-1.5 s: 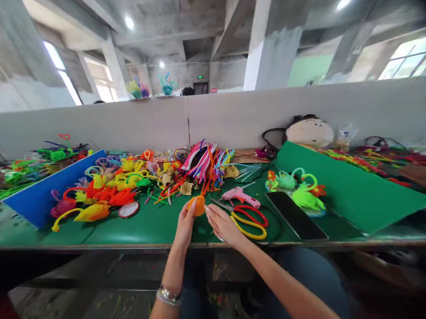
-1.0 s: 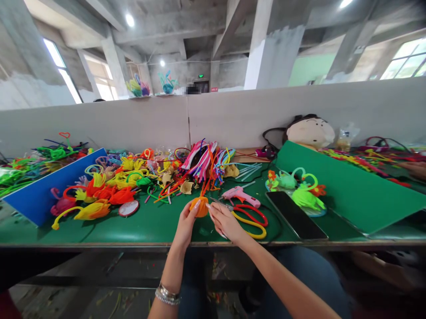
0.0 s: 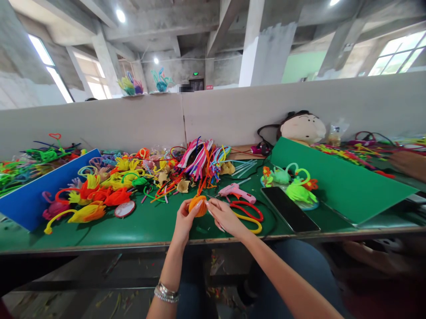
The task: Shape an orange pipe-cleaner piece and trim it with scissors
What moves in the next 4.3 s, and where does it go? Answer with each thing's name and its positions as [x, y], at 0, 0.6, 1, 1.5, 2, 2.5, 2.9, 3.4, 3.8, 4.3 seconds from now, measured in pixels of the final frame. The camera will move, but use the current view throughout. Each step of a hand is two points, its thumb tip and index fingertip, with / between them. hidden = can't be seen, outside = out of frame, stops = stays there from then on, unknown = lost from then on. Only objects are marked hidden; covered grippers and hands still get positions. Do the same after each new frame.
orange pipe-cleaner bundle: [198, 206] [198, 207] [198, 208] [195, 206] [183, 202] [180, 198] [180, 197] [179, 196] stops
thin metal needle tool: hidden hidden hidden [205, 214] [199, 205] [207, 198] [198, 200] [188, 203] [186, 200] hidden
left hand: [199, 204]/[196, 200] [201, 206]/[198, 202] [208, 213]/[197, 201] [200, 205]/[197, 200] [176, 196]/[183, 192] [178, 195]/[180, 192] [179, 197]/[179, 192] [178, 196]/[178, 192] stops
right hand: [205, 202]/[212, 212] [205, 201]/[211, 212] [207, 203]/[212, 212] [205, 203]/[207, 214] [204, 209]/[198, 211] [209, 204]/[204, 204] [202, 200]/[198, 199] [187, 208]/[184, 209] [186, 204]/[183, 206] [182, 204]/[180, 207]

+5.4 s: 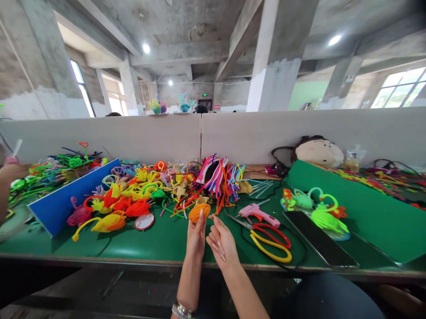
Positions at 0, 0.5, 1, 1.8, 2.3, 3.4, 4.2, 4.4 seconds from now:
orange pipe-cleaner bundle: [200, 213] [202, 217] [204, 220] [204, 222] [203, 221] stops
thin metal needle tool: hidden hidden hidden hidden [214, 226] [208, 235] [210, 232] [210, 231]
right hand: [213, 216]/[210, 218] [212, 220]/[209, 228] [204, 226]/[202, 232] [209, 228]/[204, 232] [209, 225]/[206, 230] [210, 240]/[209, 251] [211, 232]/[208, 241] unknown

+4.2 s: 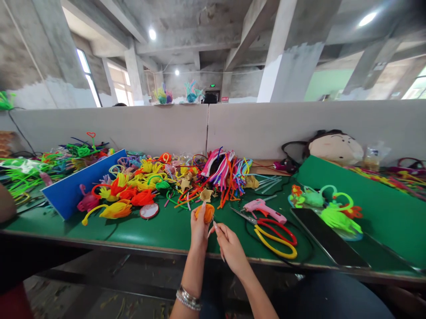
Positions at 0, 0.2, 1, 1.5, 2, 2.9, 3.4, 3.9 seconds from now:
orange pipe-cleaner bundle: [205, 214] [204, 212] [205, 212] [205, 212] [206, 214] [207, 213] [215, 216] [225, 220]
thin metal needle tool: [214, 225] [214, 224] [212, 220] [212, 222] [214, 222] [219, 221] [233, 209] [189, 160]
left hand: [204, 205]/[202, 207] [203, 205]/[201, 207] [204, 205]/[201, 207] [204, 205]/[201, 207] [207, 205]/[203, 207] [209, 207]/[204, 207] [224, 217]/[216, 210] [232, 226]/[227, 213]

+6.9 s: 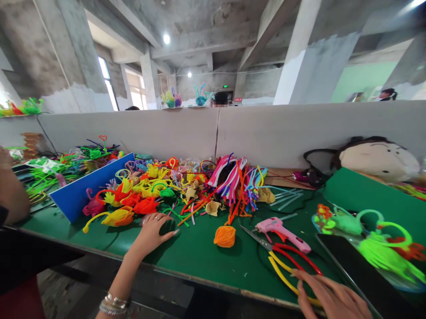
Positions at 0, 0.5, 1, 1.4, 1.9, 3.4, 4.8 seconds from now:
short orange pipe-cleaner strip: [187, 218] [187, 218] [187, 218] [187, 218] [184, 219] [231, 220] [230, 220]
left hand: [175, 231]/[173, 221] [174, 230]/[168, 226] [173, 231]/[171, 221] [173, 229]/[168, 224] [169, 225]/[171, 224] [216, 229]/[216, 216] [225, 226]/[229, 225]

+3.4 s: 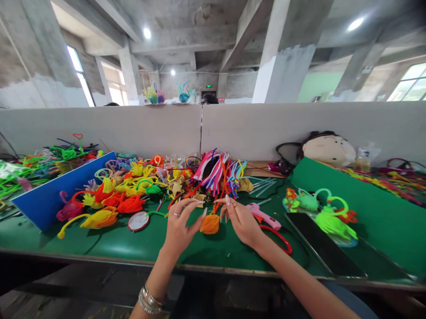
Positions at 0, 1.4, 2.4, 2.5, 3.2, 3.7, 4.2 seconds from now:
orange pipe-cleaner bundle: [210, 224] [210, 224] [210, 224] [210, 224] [209, 224] [204, 217] [202, 214]
short orange pipe-cleaner strip: [216, 208] [215, 208] [216, 217] [217, 218] hidden hidden hidden
left hand: [201, 215]/[201, 203] [210, 212]/[213, 211] [226, 218]/[227, 224] [224, 219]/[225, 226] [220, 233]/[209, 218] [214, 220]/[201, 213] [212, 216]/[203, 212]
right hand: [226, 203]/[217, 208] [233, 201]/[218, 205] [227, 226]/[227, 231] [227, 226]/[229, 235] [227, 216]/[223, 215] [223, 217]/[222, 223] [216, 221]/[216, 231]

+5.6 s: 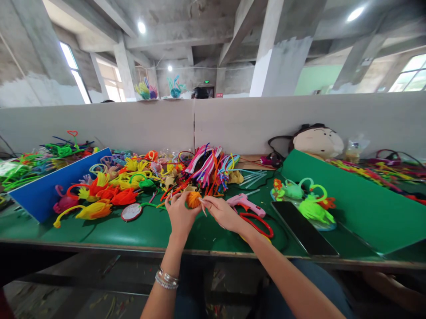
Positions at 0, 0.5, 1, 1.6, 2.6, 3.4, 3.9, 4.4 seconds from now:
orange pipe-cleaner bundle: [193, 200] [192, 201] [190, 198] [195, 203] [193, 205] [192, 205] [193, 205] [182, 200]
left hand: [200, 202]/[191, 194] [201, 203]/[190, 196] [198, 200]/[189, 196] [202, 206]/[193, 198] [199, 209]/[192, 200] [197, 206]/[192, 191] [195, 207]/[191, 193] [188, 201]/[183, 188]
right hand: [203, 200]/[206, 212] [202, 202]/[204, 214] [204, 202]/[206, 215] [204, 203]/[202, 212] [201, 208]/[196, 211] [199, 206]/[197, 213] [201, 210]/[199, 209] [209, 199]/[207, 202]

